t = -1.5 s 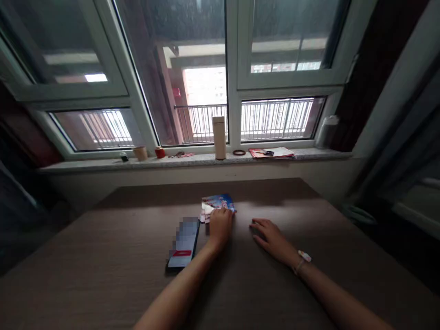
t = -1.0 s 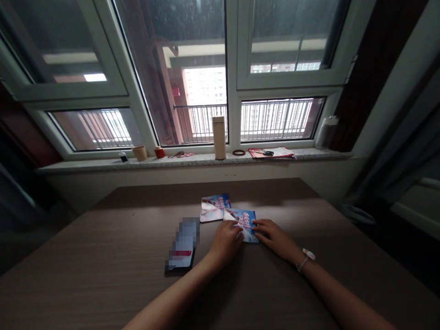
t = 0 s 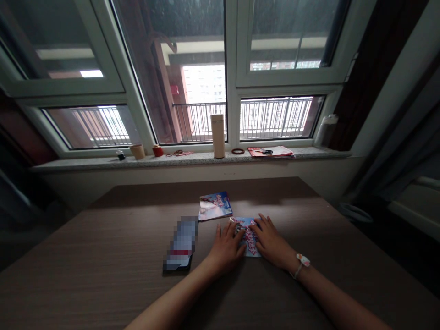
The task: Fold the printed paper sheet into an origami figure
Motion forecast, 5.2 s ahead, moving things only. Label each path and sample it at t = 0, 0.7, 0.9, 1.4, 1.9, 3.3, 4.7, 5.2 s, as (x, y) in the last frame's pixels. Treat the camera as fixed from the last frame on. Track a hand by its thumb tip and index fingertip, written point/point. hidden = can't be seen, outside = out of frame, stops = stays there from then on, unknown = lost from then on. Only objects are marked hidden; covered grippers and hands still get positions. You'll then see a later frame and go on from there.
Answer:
colorful printed paper sheet: (248, 237) (249, 239) (248, 238) (248, 239) (248, 237) (247, 235) (246, 228) (244, 230)
left hand: (245, 247)/(245, 231) (247, 247)/(243, 227) (246, 248)/(240, 225) (247, 248)/(245, 229) (246, 246)/(239, 224) (246, 259)/(246, 230) (239, 239)/(242, 230) (240, 238)/(241, 229)
right hand: (257, 240)/(249, 227) (250, 239)/(251, 222) (251, 239)/(256, 220) (252, 239)/(246, 225) (251, 237)/(256, 218) (259, 259)/(250, 231) (255, 235)/(253, 231) (254, 233)/(250, 227)

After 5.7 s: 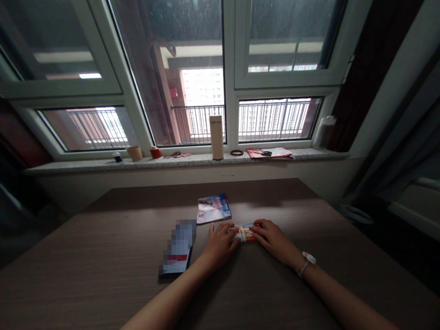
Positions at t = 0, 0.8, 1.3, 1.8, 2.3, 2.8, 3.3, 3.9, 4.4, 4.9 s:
left hand: (238, 240)/(240, 229) (238, 237)/(240, 228) (238, 237)/(240, 228) (239, 239)/(240, 230) (250, 250)/(246, 241) (249, 252)/(252, 246) (244, 247)/(249, 245) (243, 248)/(246, 237) (244, 247)/(246, 237) (245, 243)/(245, 237)
right hand: (254, 235)/(248, 227) (253, 233)/(248, 226) (254, 233)/(248, 226) (257, 234)/(253, 236) (256, 232)/(255, 231) (256, 232)/(248, 228) (256, 234)/(248, 227) unknown

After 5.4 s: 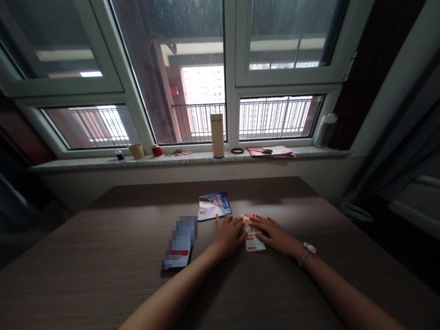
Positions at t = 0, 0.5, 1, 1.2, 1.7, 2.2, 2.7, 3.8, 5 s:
right hand: (255, 235)/(248, 224) (255, 235)/(247, 224) (255, 236)/(247, 224) (256, 237)/(249, 223) (258, 233)/(250, 220) (260, 244)/(252, 223) unknown

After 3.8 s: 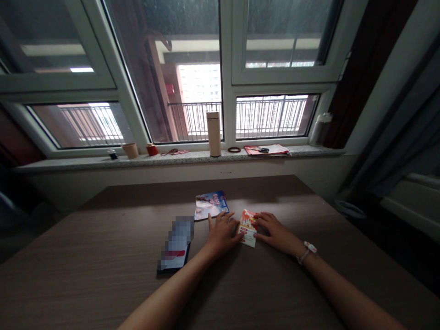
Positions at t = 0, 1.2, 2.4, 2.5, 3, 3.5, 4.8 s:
right hand: (254, 236)/(252, 226) (253, 230)/(252, 225) (254, 242)/(252, 224) (254, 247)/(252, 224) (254, 236)/(250, 218) (255, 231)/(253, 231) (259, 218)/(255, 213)

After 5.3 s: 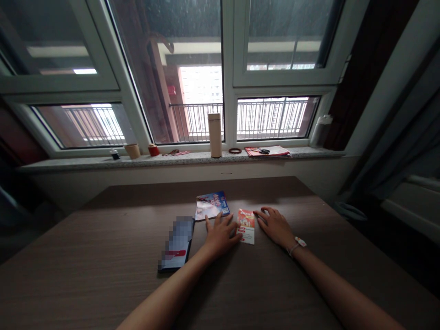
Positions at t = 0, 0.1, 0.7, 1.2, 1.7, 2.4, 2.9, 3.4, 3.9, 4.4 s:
right hand: (259, 219)/(254, 211) (259, 219)/(254, 211) (257, 222)/(252, 218) (255, 224)/(253, 218) (255, 228)/(252, 220) (257, 233)/(253, 223) (256, 230)/(254, 224) (260, 245)/(253, 223) (260, 245)/(253, 222) (258, 240)/(253, 224)

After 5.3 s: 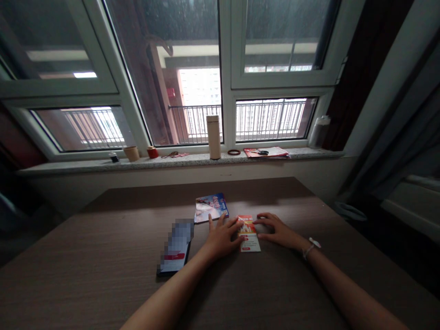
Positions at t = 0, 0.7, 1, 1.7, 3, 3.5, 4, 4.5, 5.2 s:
right hand: (258, 238)/(254, 224) (257, 224)/(253, 220) (256, 223)/(251, 216) (256, 225)/(252, 216) (254, 225)/(251, 215) (255, 223)/(252, 217) (256, 236)/(252, 221) (256, 236)/(253, 225) (257, 244)/(251, 227)

